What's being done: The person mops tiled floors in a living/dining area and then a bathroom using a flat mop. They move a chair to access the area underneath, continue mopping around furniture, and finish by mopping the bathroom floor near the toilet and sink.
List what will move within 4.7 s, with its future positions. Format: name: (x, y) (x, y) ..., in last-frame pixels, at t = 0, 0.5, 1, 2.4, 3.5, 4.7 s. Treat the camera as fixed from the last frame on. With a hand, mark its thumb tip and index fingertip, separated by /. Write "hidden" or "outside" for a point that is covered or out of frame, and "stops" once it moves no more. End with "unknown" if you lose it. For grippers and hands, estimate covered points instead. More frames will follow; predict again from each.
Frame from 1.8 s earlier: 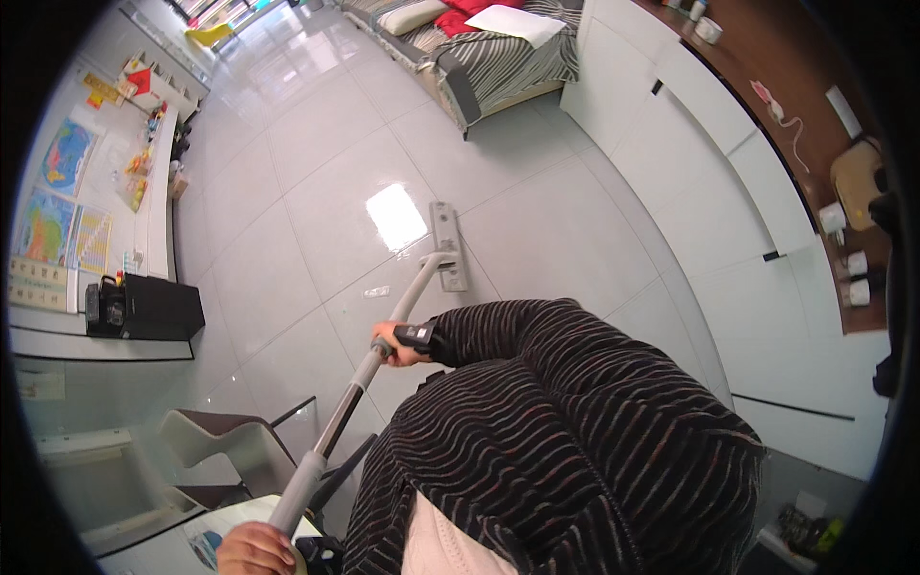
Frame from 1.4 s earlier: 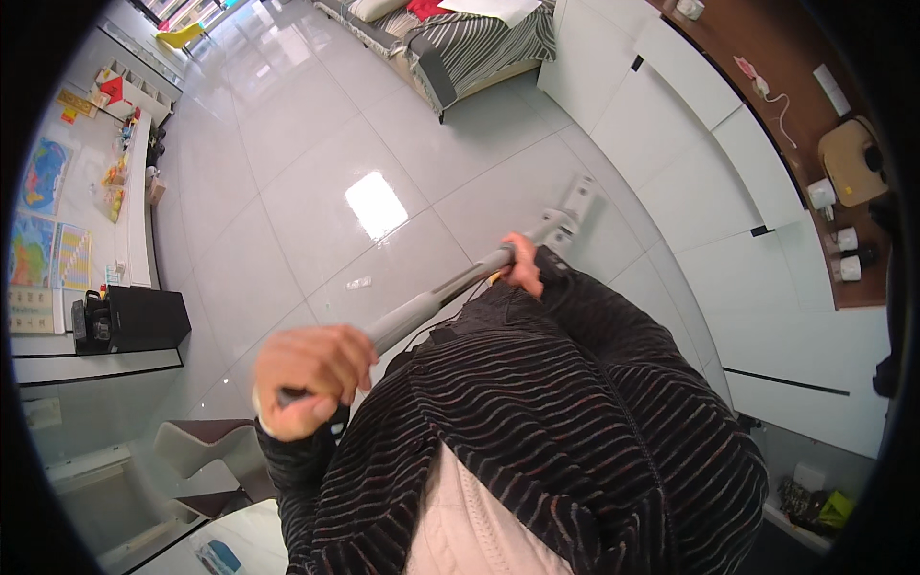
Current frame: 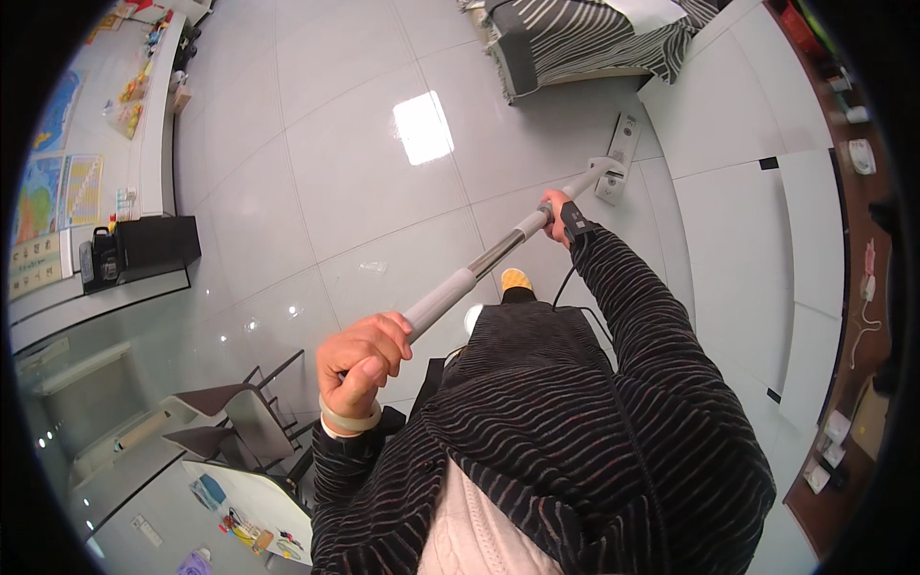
gray flat mop: (532, 224) (385, 337) (320, 415) (293, 295) (277, 248) (215, 265)
left hand: (374, 369)/(372, 383) (282, 518)/(300, 523) outside/(324, 574) (247, 478)/(252, 477) (213, 454)/(230, 452) (127, 372)/(142, 381)
right hand: (543, 194)/(545, 202) (410, 289)/(410, 299) (336, 359)/(340, 363) (319, 272)/(326, 285) (326, 210)/(335, 212) (264, 270)/(274, 273)

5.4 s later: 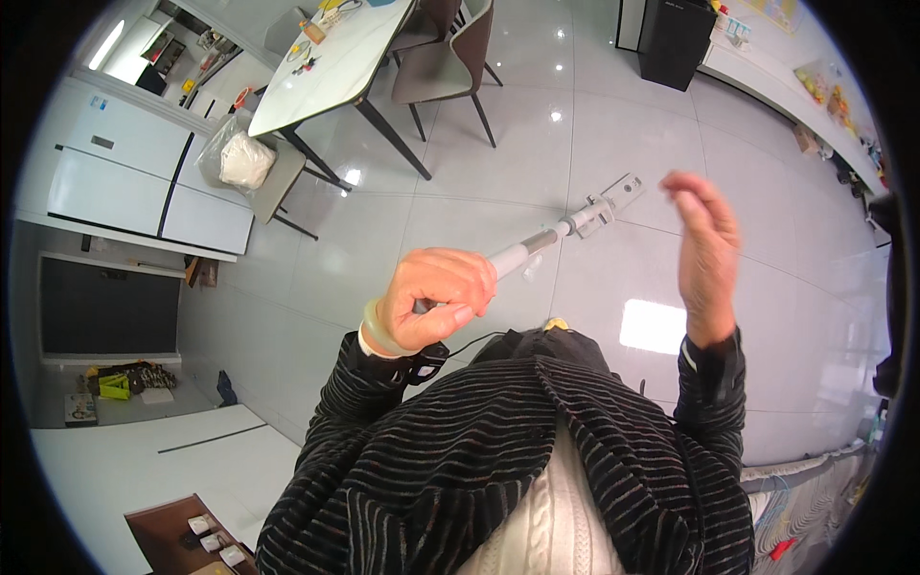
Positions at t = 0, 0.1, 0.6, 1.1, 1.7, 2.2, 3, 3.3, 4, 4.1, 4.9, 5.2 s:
gray flat mop: (562, 230) (553, 251) (594, 273) (629, 273) (634, 252) (620, 255) (576, 279) (568, 276) (540, 286) (542, 284) (528, 284) (516, 285)
left hand: (467, 324)/(454, 320) (471, 339)/(458, 338) (514, 358)/(499, 362) (548, 365)/(529, 373) (548, 365)/(539, 370) (541, 356)/(533, 361) (537, 332)/(525, 344) (530, 328)/(519, 338) (507, 314)/(493, 332) (507, 313)/(492, 331) (505, 311)/(501, 325) (499, 310)/(495, 322)
right hand: (682, 209)/(676, 178) (769, 323)/(807, 225) unknown

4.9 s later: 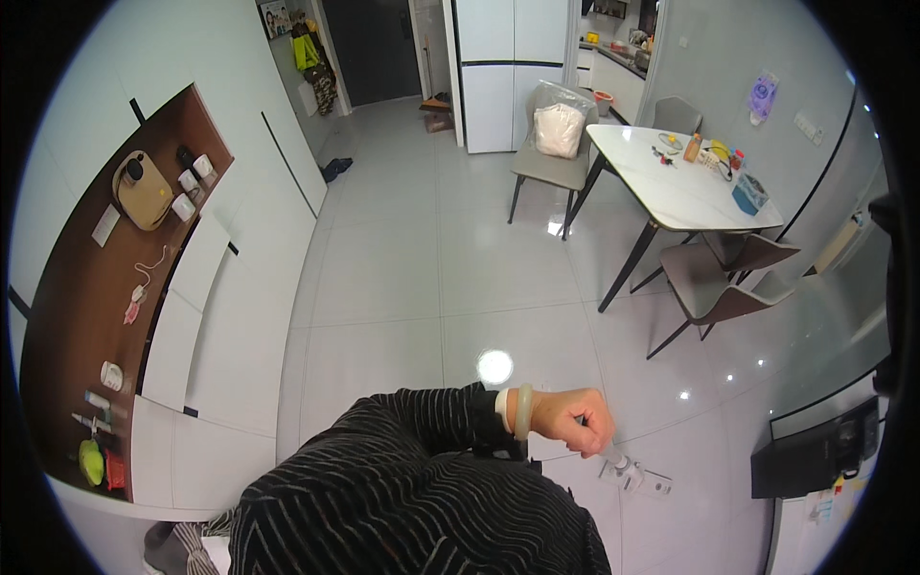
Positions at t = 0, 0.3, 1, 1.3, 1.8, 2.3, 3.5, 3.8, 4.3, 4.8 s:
gray flat mop: (615, 457) (608, 448) (602, 415) (626, 417) (629, 448) (552, 441) (336, 344) (355, 303) (408, 238) (439, 278)
left hand: (588, 449)/(573, 449) (584, 443)/(570, 443) (567, 424)/(553, 419) (553, 408)/(540, 404) (581, 422)/(582, 426) (430, 372)/(444, 377) (266, 420)/(254, 411) (310, 361)/(299, 343) (362, 266)/(361, 248) (335, 290)/(342, 269)
right hand: (607, 459)/(624, 431) (598, 448)/(616, 421) (652, 536)/(706, 469) outside/(800, 544) (620, 451)/(605, 451) (538, 451)/(544, 444) (344, 342)/(344, 348) (356, 311)/(356, 315) (408, 253)/(408, 257) (451, 300)/(449, 303)

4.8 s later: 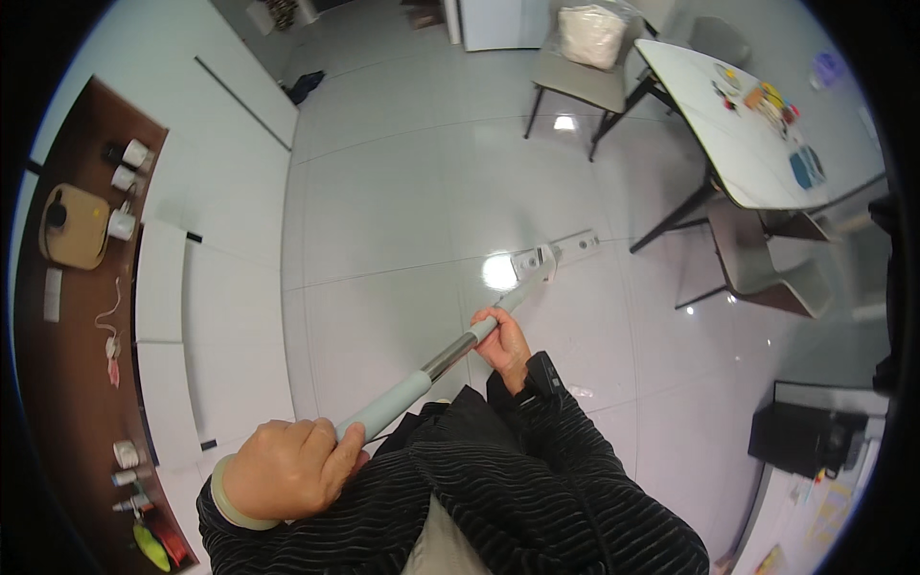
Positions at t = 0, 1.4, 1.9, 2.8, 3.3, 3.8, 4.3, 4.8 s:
gray flat mop: (484, 328) (504, 213) (515, 228) (589, 197) (581, 234) (517, 289) (490, 290) (536, 337)
left hand: (354, 454)/(353, 427) (442, 298)/(436, 278) (445, 325)/(452, 299) (559, 260)/(565, 238) (504, 305)/(526, 285) (396, 380)/(415, 362) (299, 341)/(300, 350) (352, 344)/(342, 353)
right hand: (488, 310)/(485, 315) (501, 211)/(493, 215) (502, 227)/(497, 232) (573, 193)/(571, 198) (573, 229)/(569, 231) (514, 277)/(506, 278) (486, 273)/(478, 279) (533, 319)/(522, 322)

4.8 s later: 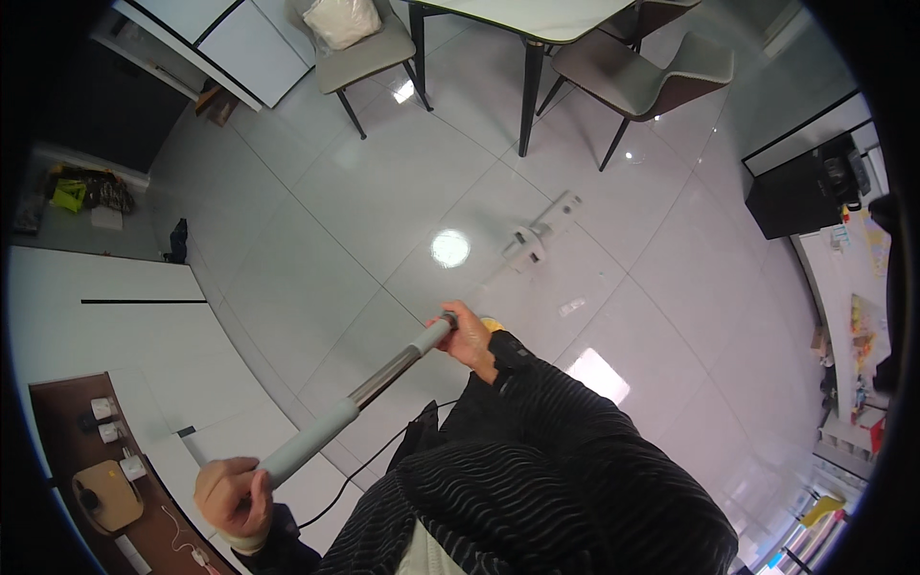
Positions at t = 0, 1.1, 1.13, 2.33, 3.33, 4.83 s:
gray flat mop: (434, 333) (336, 490) (335, 491) (627, 321) (473, 527) (746, 243)
left hand: (260, 470)/(256, 481) outside outside (582, 438)/(573, 419) outside (638, 296)/(633, 288)
right hand: (445, 303)/(441, 312) (340, 458)/(337, 461) (339, 459)/(338, 461) (610, 296)/(607, 299) (471, 506)/(474, 513) (745, 223)/(746, 230)

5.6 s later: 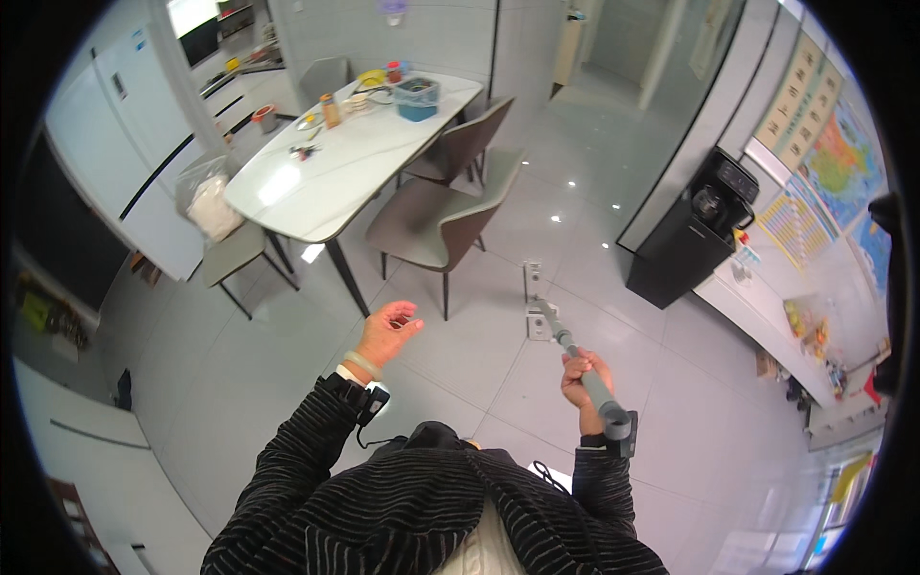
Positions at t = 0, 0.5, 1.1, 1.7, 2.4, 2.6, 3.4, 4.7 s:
gray flat mop: (569, 348) (560, 344) (549, 334) (550, 338) (566, 361) (561, 364) (530, 357) (501, 358)
gray and brown dining chair: (438, 227) (443, 217) (448, 212) (466, 212) (455, 283) (450, 296) (400, 314) (285, 349)
left hand: (420, 325)/(415, 310) (468, 249)/(459, 218) (478, 228)/(480, 210) (468, 233)/(471, 218) (360, 316)/(368, 311) (325, 321)/(324, 320) (362, 352)/(366, 359) (236, 375)/(232, 381)
right hand: (580, 348)/(568, 355) (573, 375)/(559, 378) (545, 366)/(534, 371) (543, 371)/(533, 377) (564, 384)/(553, 389) (560, 385)/(552, 393) (538, 375)/(529, 381) (506, 378)/(499, 385)

